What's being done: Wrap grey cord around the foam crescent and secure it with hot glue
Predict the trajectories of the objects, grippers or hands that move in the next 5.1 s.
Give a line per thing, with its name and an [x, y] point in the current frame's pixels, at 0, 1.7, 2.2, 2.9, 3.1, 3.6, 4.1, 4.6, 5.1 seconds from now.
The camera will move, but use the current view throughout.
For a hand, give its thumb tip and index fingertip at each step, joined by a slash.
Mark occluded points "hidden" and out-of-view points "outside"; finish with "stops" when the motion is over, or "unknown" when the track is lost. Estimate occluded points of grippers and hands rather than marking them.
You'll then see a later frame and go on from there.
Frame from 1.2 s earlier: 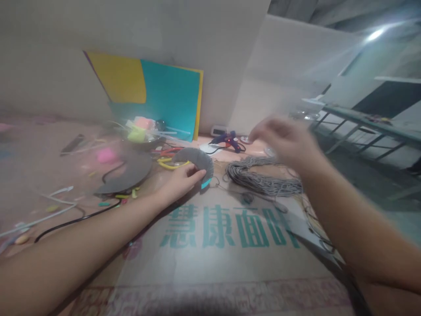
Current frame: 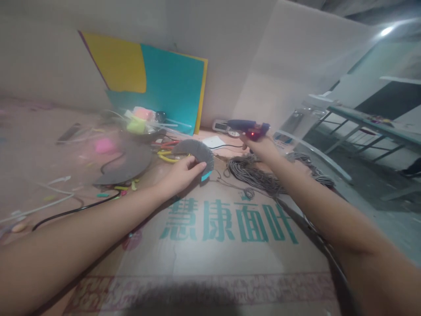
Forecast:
blue hot glue gun: [249, 128] [240, 193] [253, 184] [245, 175] stops
right hand: [240, 136]/[242, 144] [231, 200]/[225, 196] [237, 187]/[234, 178] [231, 181]/[241, 183] [232, 181]/[242, 183] stops

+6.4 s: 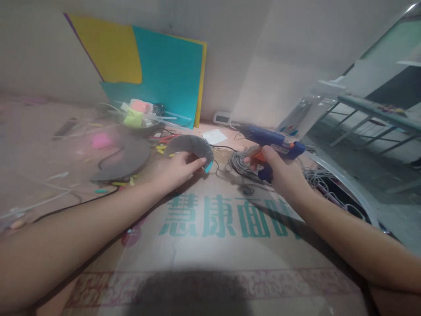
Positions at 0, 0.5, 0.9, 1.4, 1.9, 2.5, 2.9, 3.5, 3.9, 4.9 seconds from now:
blue hot glue gun: [271, 143] [275, 138] [271, 142] [263, 144] [259, 145] [237, 123] [230, 128] stops
grey cord: [245, 167] [245, 167] [245, 167] [245, 167] [245, 167] [245, 167] [245, 167] [280, 173] stops
right hand: [261, 147]/[250, 160] [266, 142]/[252, 158] [260, 145]/[249, 158] [254, 147]/[247, 156] [250, 151]/[248, 163] [235, 132]/[238, 132] [233, 135]/[237, 139] [218, 168]/[215, 159] [218, 169]/[219, 172] [219, 168]/[219, 172]

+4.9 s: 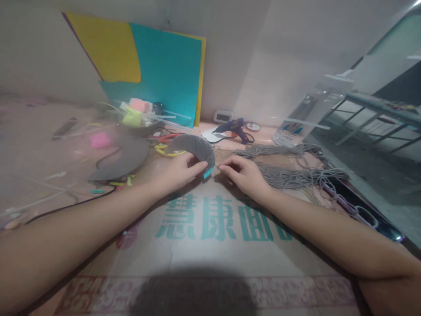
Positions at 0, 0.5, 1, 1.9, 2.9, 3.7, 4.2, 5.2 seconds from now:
cord-wrapped foam crescent: [199, 146] [202, 149] [203, 151] [202, 149] [200, 148] [203, 151] [216, 148] [211, 145]
left hand: [208, 163]/[203, 169] [209, 168]/[205, 175] [210, 170]/[203, 178] [208, 169]/[202, 178] [208, 167]/[203, 172] [209, 173]/[204, 177] [213, 167]/[207, 170] [212, 167]/[203, 166]
right hand: [220, 167]/[220, 171] [221, 165]/[219, 174] [220, 166]/[220, 175] [217, 170]/[219, 172] [228, 157]/[228, 163] [223, 164]/[218, 167] [220, 166]/[226, 177] [218, 172]/[217, 174]

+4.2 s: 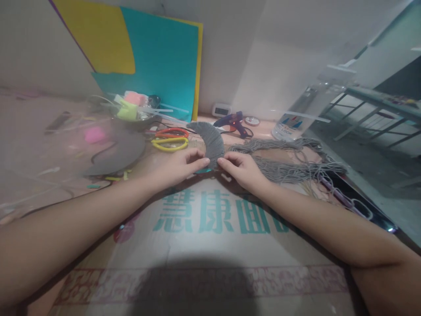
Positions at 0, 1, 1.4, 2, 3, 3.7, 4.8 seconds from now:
cord-wrapped foam crescent: [213, 141] [208, 138] [208, 138] [215, 139] [218, 138] [209, 144] [190, 137]
left hand: [211, 161]/[205, 164] [210, 161]/[201, 160] [210, 160]/[201, 160] [208, 169]/[208, 148] [210, 161]/[210, 147] [206, 164]/[212, 162] [204, 153]/[198, 160]
right hand: [217, 160]/[223, 171] [215, 166]/[215, 168] [216, 163]/[215, 168] [216, 160]/[220, 170] [218, 157]/[222, 168] [216, 164]/[211, 167] [218, 161]/[221, 165]

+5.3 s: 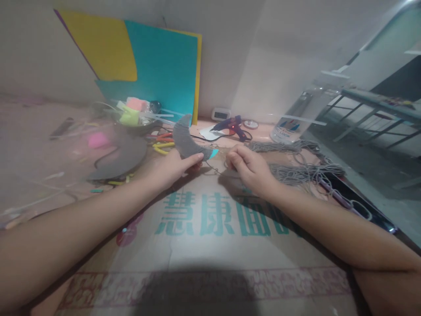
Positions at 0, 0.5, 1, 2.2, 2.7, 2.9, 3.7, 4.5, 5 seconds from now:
blue hot glue gun: [229, 124] [229, 124] [229, 122] [239, 166] [235, 168] [235, 169] [237, 170] [238, 168] [240, 167]
left hand: [204, 155]/[198, 164] [205, 154]/[200, 164] [205, 153]/[201, 163] [197, 149]/[189, 162] stops
right hand: [231, 152]/[232, 166] [246, 134]/[248, 137] [232, 133]/[235, 131] [232, 174]/[240, 177] [227, 176]/[242, 177] [228, 176]/[243, 176] [230, 176]/[242, 176] [230, 173]/[243, 175] [233, 171]/[243, 174]

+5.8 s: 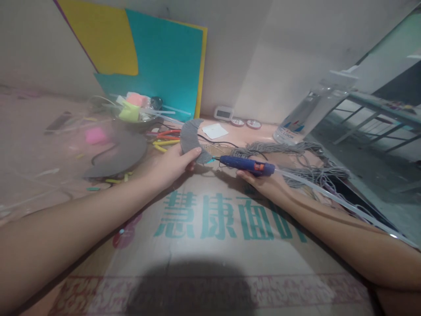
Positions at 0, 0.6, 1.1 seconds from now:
blue hot glue gun: [248, 165] [257, 149] [252, 113]
right hand: [238, 170]/[240, 166] [248, 154]/[254, 172] [246, 124]/[249, 131]

